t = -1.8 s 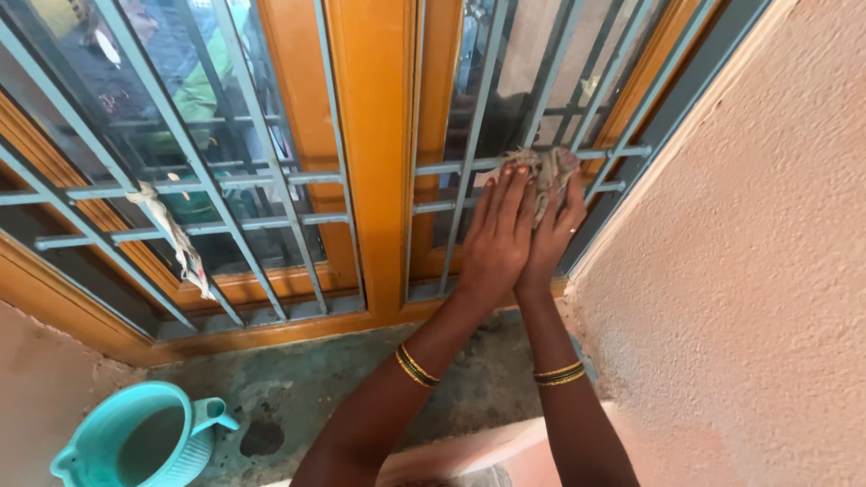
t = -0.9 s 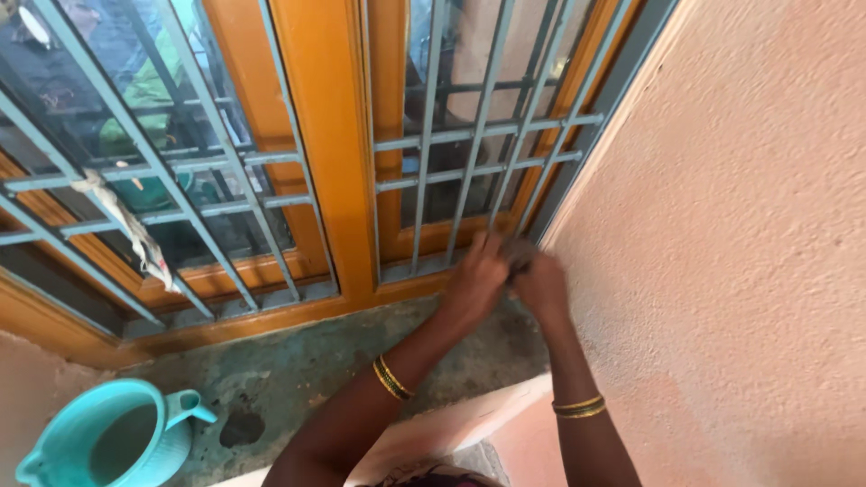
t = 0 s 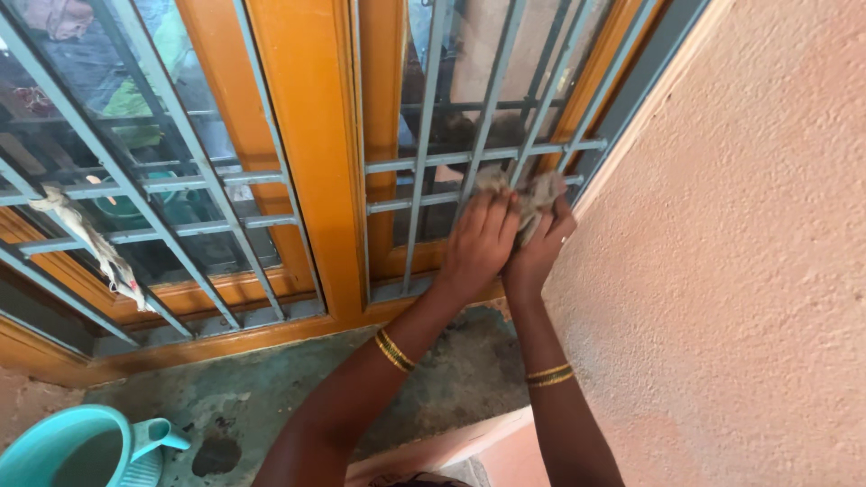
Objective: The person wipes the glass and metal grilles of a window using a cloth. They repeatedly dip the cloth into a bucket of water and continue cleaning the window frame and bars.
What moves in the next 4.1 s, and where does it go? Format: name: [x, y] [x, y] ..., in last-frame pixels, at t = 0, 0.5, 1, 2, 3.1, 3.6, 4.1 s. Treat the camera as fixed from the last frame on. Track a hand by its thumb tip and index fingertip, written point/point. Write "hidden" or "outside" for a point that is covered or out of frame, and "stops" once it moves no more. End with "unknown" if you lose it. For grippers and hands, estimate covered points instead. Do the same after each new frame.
grey-brown cleaning cloth: [528, 200] [494, 264] [467, 285] [427, 275] [467, 208] [460, 262] [468, 307]
left hand: [506, 218]/[514, 193] [471, 287]/[475, 279] [437, 303]/[444, 288] [405, 285]/[399, 270] [451, 222]/[440, 188] [440, 273]/[436, 253] [447, 319]/[448, 299]
right hand: [548, 205]/[559, 189] [495, 275]/[504, 259] [475, 301]/[484, 279] [437, 271]/[447, 270] [469, 210]/[486, 190] [470, 266]/[476, 253] [476, 310]/[480, 301]

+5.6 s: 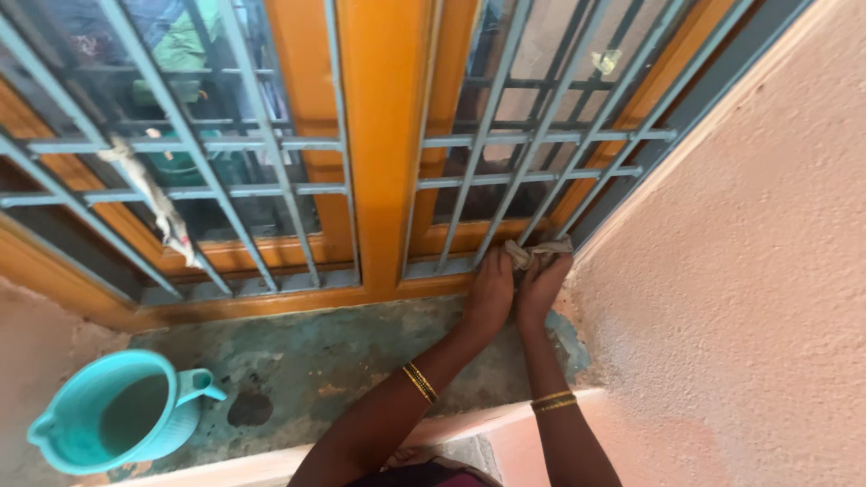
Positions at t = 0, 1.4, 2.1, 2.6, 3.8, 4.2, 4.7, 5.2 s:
grey-brown cleaning cloth: [530, 253] [349, 287] [199, 160] [267, 306] [188, 306] [30, 307] outside [84, 352]
left hand: [507, 271]/[506, 259] [324, 317]/[321, 294] [196, 217]/[169, 184] [265, 337]/[262, 311] [192, 336]/[185, 311] [11, 365]/outside outside outside
right hand: [536, 261]/[550, 249] [334, 306]/[333, 278] [217, 182]/[225, 134] [260, 332]/[262, 298] [174, 330]/[186, 298] [66, 323]/[44, 275] outside [123, 375]/[89, 360]

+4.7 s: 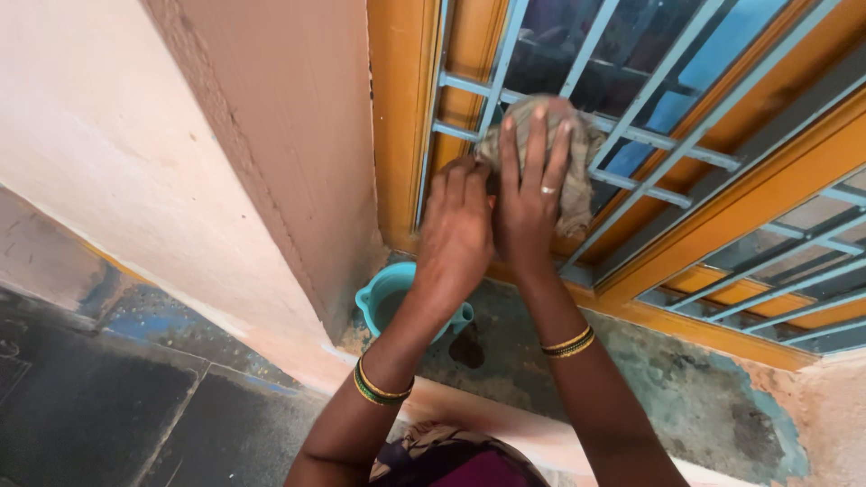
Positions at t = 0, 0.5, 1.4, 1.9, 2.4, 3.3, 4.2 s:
grey-brown cleaning cloth: [548, 160] [482, 246] [482, 250] [559, 289] [604, 234] [578, 278] [560, 240]
left hand: [489, 203]/[483, 167] [460, 218]/[457, 196] [449, 230]/[443, 204] [477, 254]/[461, 220] [543, 257]/[528, 216] [544, 276]/[546, 243] [442, 287]/[446, 265]
right hand: [499, 168]/[508, 126] [479, 272]/[466, 252] [450, 273]/[439, 243] [540, 301]/[528, 295] [580, 250]/[557, 228] [577, 304]/[564, 279] [580, 264]/[551, 238]

